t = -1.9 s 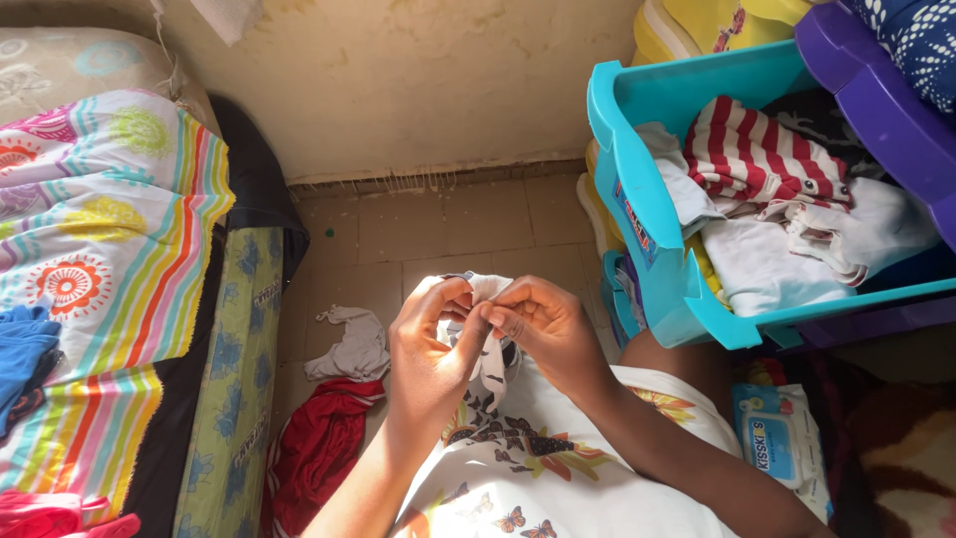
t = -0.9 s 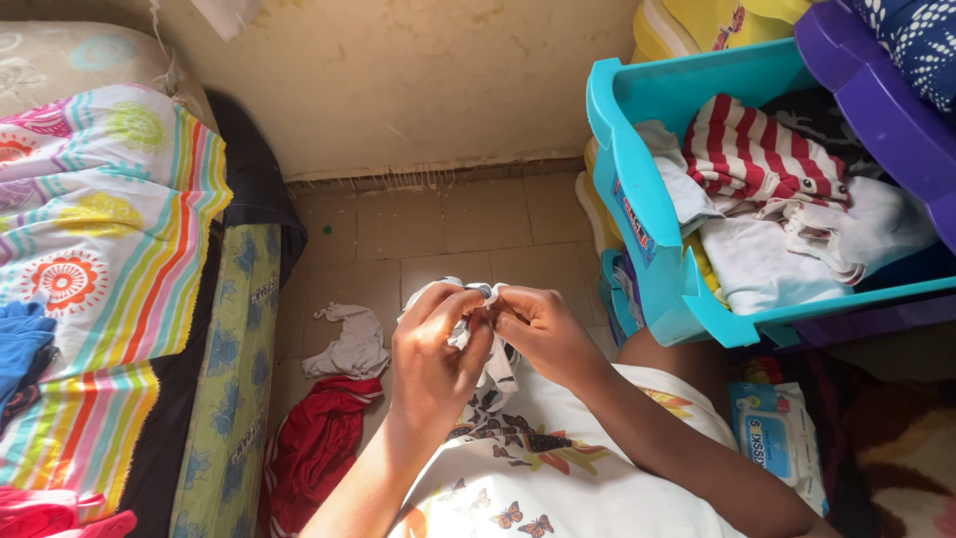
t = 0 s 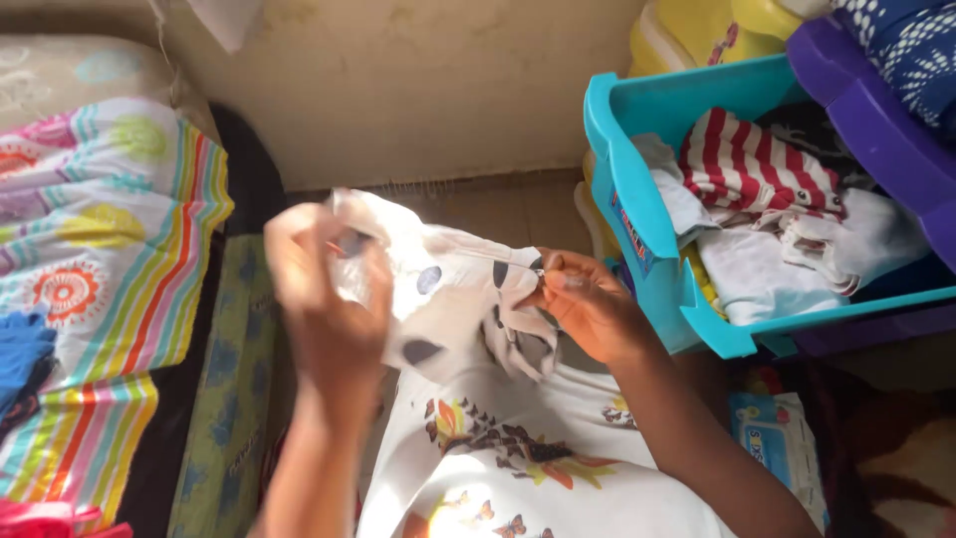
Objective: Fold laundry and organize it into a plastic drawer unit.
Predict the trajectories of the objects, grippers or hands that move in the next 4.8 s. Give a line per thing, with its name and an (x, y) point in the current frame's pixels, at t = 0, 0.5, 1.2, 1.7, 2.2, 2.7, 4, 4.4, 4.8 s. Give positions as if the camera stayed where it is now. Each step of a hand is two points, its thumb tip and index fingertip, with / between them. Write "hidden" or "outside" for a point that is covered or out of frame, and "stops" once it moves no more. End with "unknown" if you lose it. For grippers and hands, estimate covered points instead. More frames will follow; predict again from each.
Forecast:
white garment with black polka dots: (448, 296) (482, 243) (476, 286) (497, 289) (522, 244) (559, 365) (496, 315) (488, 292) (507, 328)
left hand: (371, 252)/(362, 226) (474, 347)/(510, 292) (332, 248)/(339, 230) (344, 244)/(319, 181) (317, 233)/(315, 197) (553, 229)/(539, 198) (450, 282)/(492, 263) (467, 272)/(479, 268) (466, 297)/(478, 283)
right hand: (549, 279)/(548, 297) (540, 273)/(545, 265) (605, 323)/(604, 275) (695, 258)/(718, 228) (726, 179)/(778, 164) (579, 202)/(610, 173) (564, 240)/(553, 206) (523, 292)/(510, 280) (536, 273)/(532, 226)

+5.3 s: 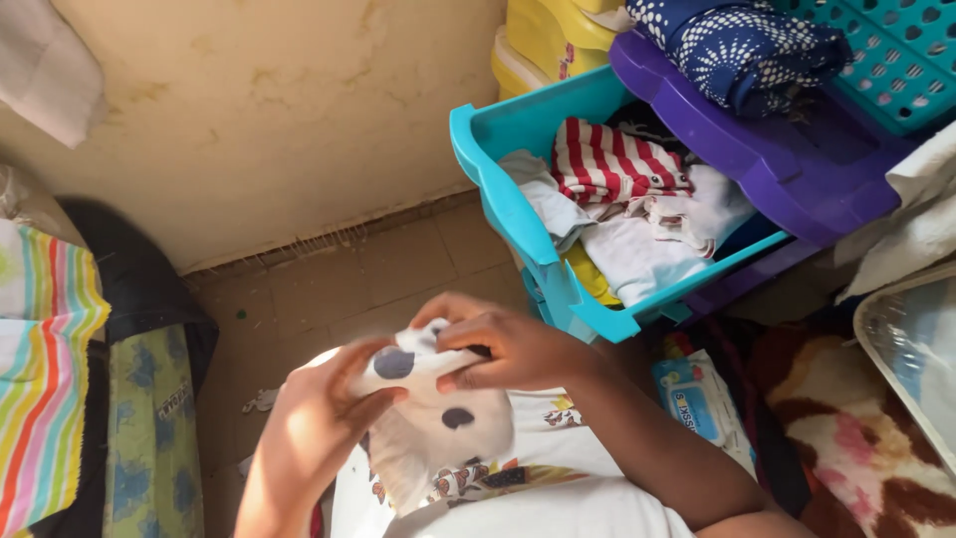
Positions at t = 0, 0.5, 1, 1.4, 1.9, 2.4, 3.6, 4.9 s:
white garment with black polka dots: (436, 403) (409, 312) (384, 351) (375, 394) outside outside stops
small blue garment: outside outside outside outside outside outside (369, 367) (454, 311)
left hand: (403, 398)/(392, 343) (378, 365)/(361, 329) (353, 352)/(352, 332) (342, 370)/(344, 354) outside outside (307, 354)/(331, 354) (263, 362)/(245, 336)
right hand: (440, 393)/(432, 362) (438, 310)/(430, 301) (452, 334)/(445, 307) (405, 411)/(379, 345) (402, 431)/(371, 385) (414, 434)/(385, 406) (390, 360)/(375, 318) (543, 215)/(570, 189)

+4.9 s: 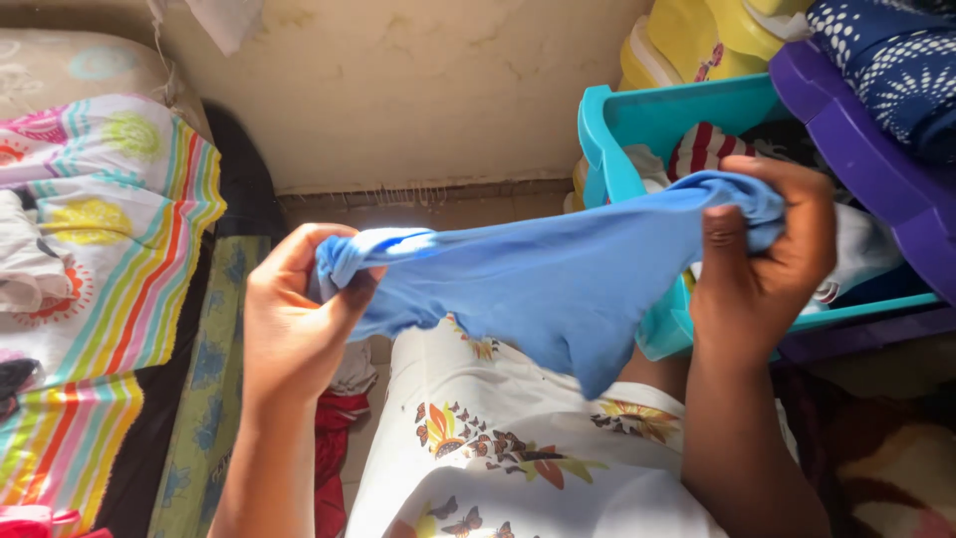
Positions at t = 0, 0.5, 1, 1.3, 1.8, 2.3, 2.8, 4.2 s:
small blue garment: (545, 284) (538, 287) (532, 238) (526, 260) (521, 315) (512, 286) (526, 317) (458, 279)
left hand: (380, 278)/(369, 250) (394, 210)/(405, 209) (540, 249)/(529, 183) (502, 223)/(514, 176) (445, 269)/(463, 239) (461, 301)/(438, 215) (476, 313)/(465, 298) (430, 293)/(440, 269)
right hand: (711, 198)/(738, 181) (672, 192)/(699, 196) (626, 262)/(562, 228) (561, 308)/(548, 216) (564, 274)/(549, 252) (542, 297)/(534, 249) (570, 309)/(573, 298) (528, 289)/(518, 271)

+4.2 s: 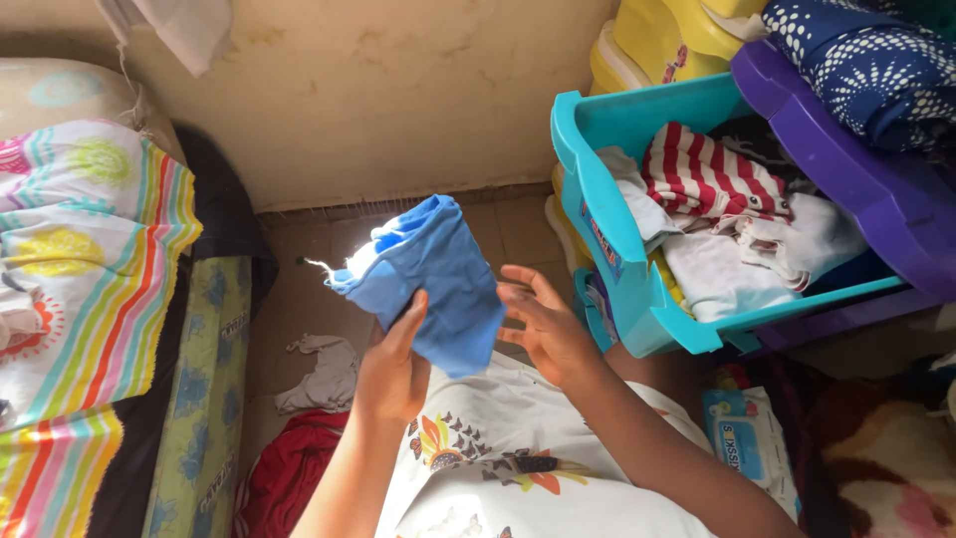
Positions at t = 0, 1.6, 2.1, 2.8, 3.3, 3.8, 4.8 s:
small blue garment: (430, 284) (715, 245) hidden hidden hidden hidden (700, 259)
light grey garment with yellow trim: hidden hidden outside outside outside outside (440, 250)
left hand: (411, 299)/(421, 273) (446, 283)/(458, 276) (334, 311)/(342, 302) outside outside outside (318, 289)/(319, 283)
right hand: (510, 289)/(501, 272) (714, 304)/(676, 252) (585, 305)/(557, 268) (631, 313)/(611, 287) (630, 332)/(610, 301) (582, 361)/(558, 333) (563, 177)/(564, 170)

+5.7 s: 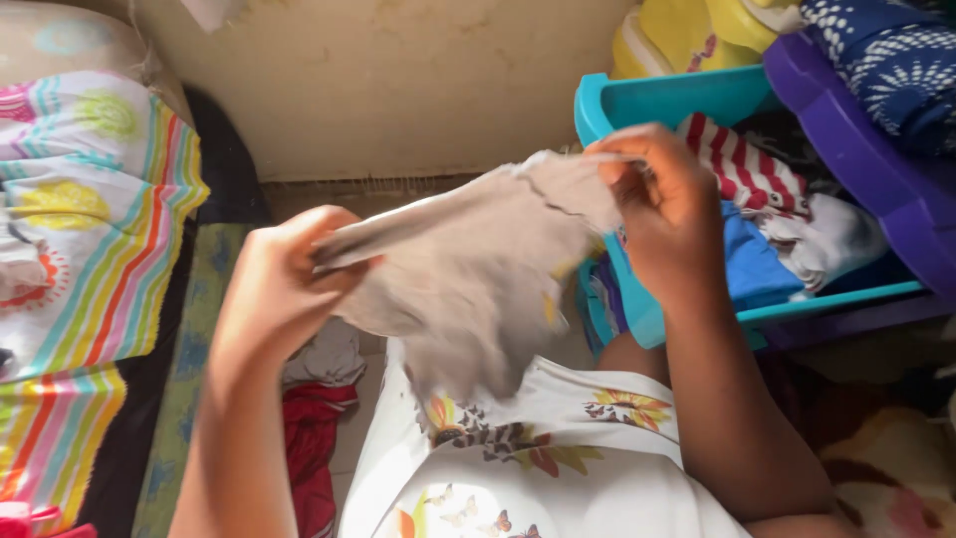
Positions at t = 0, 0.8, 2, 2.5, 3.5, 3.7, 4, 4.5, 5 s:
light grey garment with yellow trim: (471, 276) (423, 384) (424, 310) (503, 329) (552, 316) (532, 317) (546, 287) (563, 329) (546, 274)
left hand: (378, 270)/(372, 246) (380, 346)/(377, 345) (288, 309)/(286, 274) (333, 202)/(336, 221) (533, 298)/(544, 278) (499, 298)/(502, 265) (426, 284)/(447, 263) (528, 337)/(513, 254) (515, 272)/(517, 261)
right hand: (599, 172)/(591, 163) (506, 371)/(496, 362) (601, 284)/(603, 278) (648, 221)/(660, 235) (597, 288)/(557, 240) (587, 275)/(595, 255) (572, 298)/(587, 245) (572, 285)/(578, 267) (533, 284)/(544, 261)

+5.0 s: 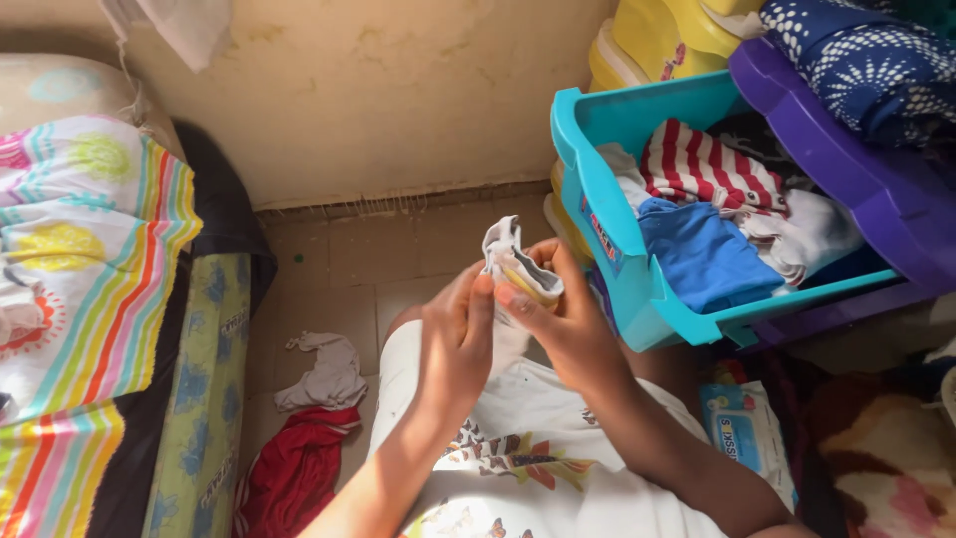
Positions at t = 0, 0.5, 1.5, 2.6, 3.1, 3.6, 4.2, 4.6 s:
light grey garment with yellow trim: (512, 284) (477, 305) (512, 314) (735, 164) hidden hidden hidden hidden
left hand: (491, 282)/(494, 271) (450, 296)/(457, 274) (481, 329)/(486, 278) (422, 340)/(416, 343) (413, 352)/(414, 343) (367, 349)/(372, 339) outside outside
right hand: (509, 293)/(522, 269) (539, 301)/(529, 242) (541, 354)/(526, 280) (788, 135)/(803, 108) (630, 170)/(622, 152) (563, 317)/(535, 279) (624, 312)/(599, 271) (627, 316)/(603, 274)

